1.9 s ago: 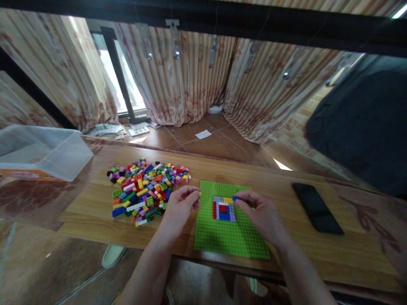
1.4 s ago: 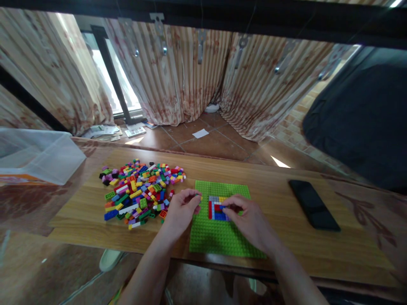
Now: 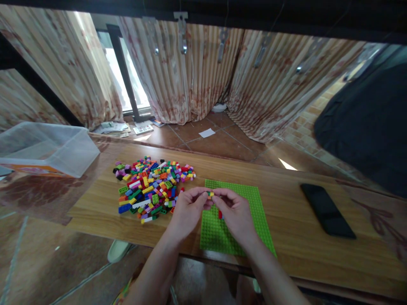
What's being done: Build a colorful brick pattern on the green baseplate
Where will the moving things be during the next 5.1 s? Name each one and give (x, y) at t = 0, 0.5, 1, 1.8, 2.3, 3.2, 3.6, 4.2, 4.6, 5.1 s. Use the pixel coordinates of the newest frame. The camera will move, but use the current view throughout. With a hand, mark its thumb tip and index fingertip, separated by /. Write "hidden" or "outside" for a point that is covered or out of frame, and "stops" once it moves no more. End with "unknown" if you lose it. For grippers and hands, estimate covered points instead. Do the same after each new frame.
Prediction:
small yellow brick: (212, 194) (213, 194) (214, 196) (239, 204) (233, 204) (227, 207) (228, 208) (228, 208) (229, 211) (230, 211)
right hand: (214, 197)/(212, 193) (214, 197)/(212, 195) (214, 197)/(215, 197) (239, 203)/(233, 201) (236, 210)/(228, 204) (233, 213)/(225, 212) (233, 212)/(225, 211) (233, 212)/(224, 213) (233, 212)/(225, 210) (232, 206)/(233, 209)

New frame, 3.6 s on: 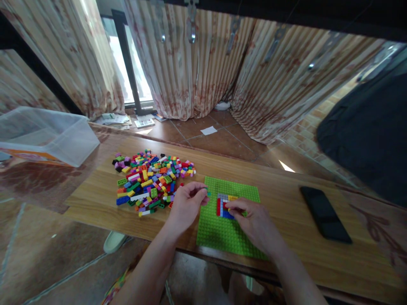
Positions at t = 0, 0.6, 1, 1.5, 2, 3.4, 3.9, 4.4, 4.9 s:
small green brick: (209, 193) (209, 194) (208, 194) (208, 194) (209, 194) (220, 198) (230, 196) (231, 200) hidden
left hand: (210, 191)/(209, 190) (210, 191)/(209, 190) (209, 191)/(209, 190) (210, 191)/(209, 190) (209, 191)/(209, 190) (222, 202)/(224, 200) (216, 200)/(219, 196) (216, 200)/(218, 197) (214, 201)/(220, 199)
right hand: (231, 210)/(223, 209) (231, 210)/(222, 211) (231, 210)/(223, 208) (230, 204)/(231, 207) (230, 206)/(231, 207) (222, 201)/(219, 197) (232, 198)/(228, 195) (233, 203)/(227, 200) (229, 212)/(218, 209)

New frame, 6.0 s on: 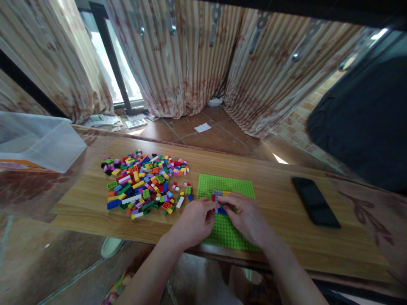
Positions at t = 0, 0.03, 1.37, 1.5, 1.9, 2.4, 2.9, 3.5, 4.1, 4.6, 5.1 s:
small green brick: hidden hidden hidden hidden hidden (217, 195) (215, 193) (233, 190) (226, 200) hidden hidden
left hand: (212, 213)/(225, 213) (213, 213)/(225, 213) (216, 214)/(225, 212) (216, 214)/(224, 212) (216, 214)/(224, 213) (212, 203)/(220, 197) (215, 200)/(217, 189) (191, 193)/(198, 196) (183, 193)/(190, 193) (207, 203)/(214, 204) (210, 205)/(216, 210)
right hand: (224, 206)/(215, 204) (224, 206)/(215, 204) (225, 203)/(221, 205) (225, 203)/(221, 205) (225, 202)/(220, 205) (221, 198)/(217, 198) (215, 200)/(214, 200) (236, 191)/(231, 188) (228, 200)/(224, 201) (221, 204)/(218, 204) (220, 204)/(219, 204)

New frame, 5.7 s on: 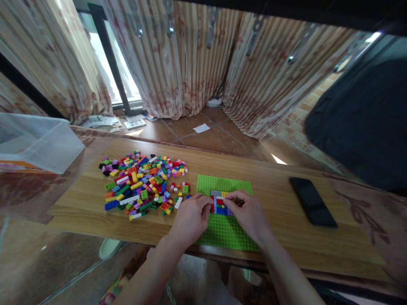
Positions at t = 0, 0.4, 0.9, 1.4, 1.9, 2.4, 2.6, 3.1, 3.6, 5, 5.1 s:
left hand: (209, 205)/(216, 208) (209, 205)/(216, 208) (209, 206)/(216, 208) (209, 206)/(216, 208) (211, 206)/(217, 209) (210, 204)/(215, 204) (211, 201)/(214, 192) (216, 209)/(218, 188) (209, 212)/(215, 181) (142, 183)/(148, 180) (140, 186)/(147, 182)
right hand: (225, 199)/(224, 201) (222, 202)/(220, 204) (222, 202)/(220, 204) (221, 202)/(220, 204) (221, 202)/(219, 204) (240, 189)/(237, 192) (236, 194)/(234, 191) (230, 198)/(227, 193) (231, 216)/(229, 192) (235, 189)/(233, 189) (233, 190)/(232, 189)

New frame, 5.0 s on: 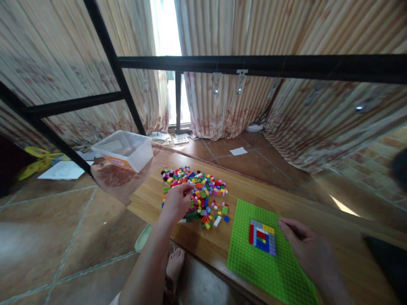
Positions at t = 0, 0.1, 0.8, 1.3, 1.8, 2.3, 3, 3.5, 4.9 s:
lime green brick: hidden hidden hidden (241, 217) (253, 222) (257, 221) stops
left hand: (192, 192)/(196, 190) (190, 194)/(195, 192) (195, 203)/(197, 199) (242, 222)/(249, 216) (248, 228)/(260, 221) (252, 225)/(263, 219) (246, 223)/(261, 217) (250, 220)/(261, 218) (252, 218)/(260, 221)
right hand: (281, 224)/(278, 223) (280, 224)/(277, 223) (279, 223)/(275, 224) (283, 222)/(275, 221) (285, 224)/(278, 223) (283, 224)/(274, 224) (254, 226)/(258, 222) (264, 224)/(257, 219) (262, 224)/(255, 220)

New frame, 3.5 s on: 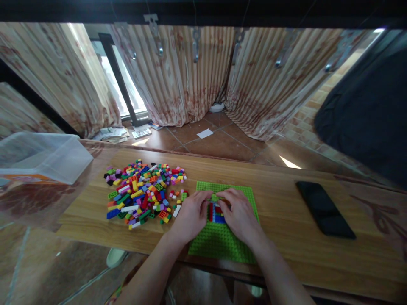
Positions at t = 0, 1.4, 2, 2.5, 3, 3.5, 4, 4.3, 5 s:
left hand: (206, 202)/(216, 196) (209, 199)/(217, 199) (210, 200)/(216, 199) (207, 197)/(214, 194) (211, 203)/(217, 192) (212, 203)/(218, 193) (211, 204)/(216, 193) (206, 201)/(211, 193) (98, 251)/(102, 235)
right hand: (221, 201)/(215, 198) (219, 201)/(214, 199) (219, 202)/(213, 200) (236, 191)/(229, 189) (221, 201)/(217, 202) (221, 201)/(218, 203) (221, 202)/(218, 202) (220, 201)/(218, 202) (243, 195)/(236, 193)

